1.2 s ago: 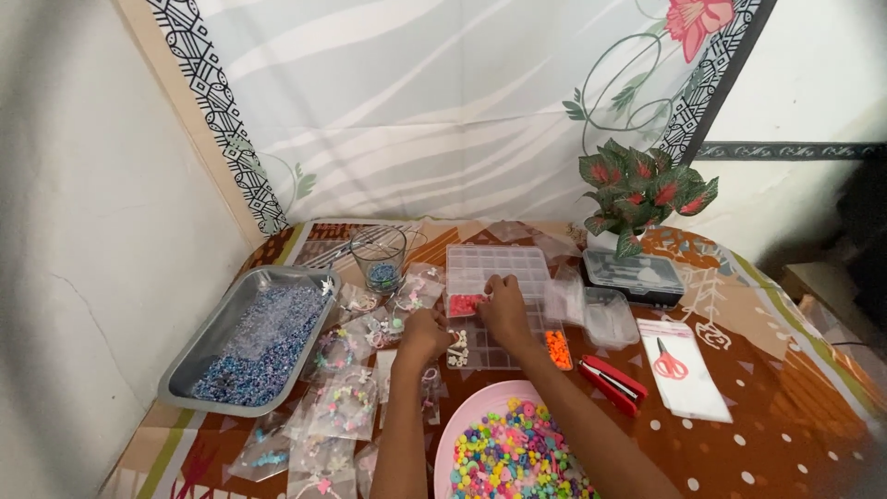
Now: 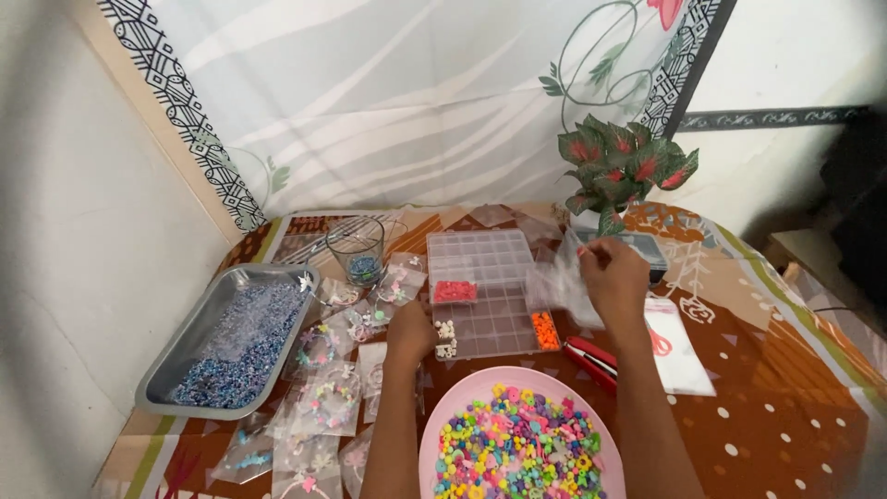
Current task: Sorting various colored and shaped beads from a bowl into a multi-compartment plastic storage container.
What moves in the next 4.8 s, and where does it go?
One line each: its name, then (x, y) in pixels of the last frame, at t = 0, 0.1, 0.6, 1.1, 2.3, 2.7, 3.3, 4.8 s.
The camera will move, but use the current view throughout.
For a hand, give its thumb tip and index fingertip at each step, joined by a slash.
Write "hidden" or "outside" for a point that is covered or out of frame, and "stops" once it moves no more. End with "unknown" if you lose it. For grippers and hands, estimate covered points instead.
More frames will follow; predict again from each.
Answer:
small clear plastic bag: (560, 277) (548, 253) (489, 300) (483, 310) (474, 294) (464, 288) (410, 286) (413, 289)
left hand: (435, 338)/(433, 321) (434, 338)/(432, 319) (432, 347)/(431, 338) (437, 249)/(464, 258) (480, 312)/(473, 302) (476, 317)/(481, 303) (412, 299)/(409, 294) (422, 296)/(418, 290)
right hand: (582, 254)/(583, 253) (577, 246)/(570, 244) (526, 276)/(529, 246) (503, 288)/(512, 269) (501, 285)/(494, 283) (488, 290)/(484, 284) (457, 343)/(446, 330) (439, 337)/(442, 340)

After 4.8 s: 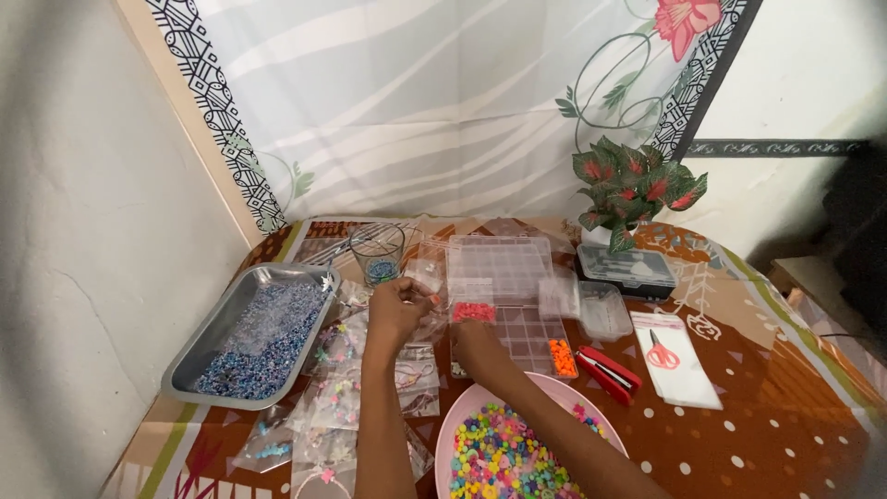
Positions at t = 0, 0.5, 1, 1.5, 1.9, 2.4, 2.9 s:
small clear plastic bag: (427, 295) (425, 296) (458, 307) (468, 308) (468, 313) (433, 303) (428, 298)
pinch of white beads: hidden hidden (483, 297) (481, 283) (472, 330) (438, 325) (436, 323)
left hand: (435, 302)/(431, 296) (438, 309)/(433, 302) (448, 323)/(445, 313) (464, 324)/(475, 310) (465, 325)/(470, 298) (435, 295)/(436, 282) (426, 285)/(427, 291)
right hand: (448, 344)/(450, 348) (451, 346)/(451, 347) (492, 300)/(483, 296) (485, 282)/(480, 284) (485, 284)/(474, 281) (474, 348)/(469, 351) (470, 346)/(467, 347)

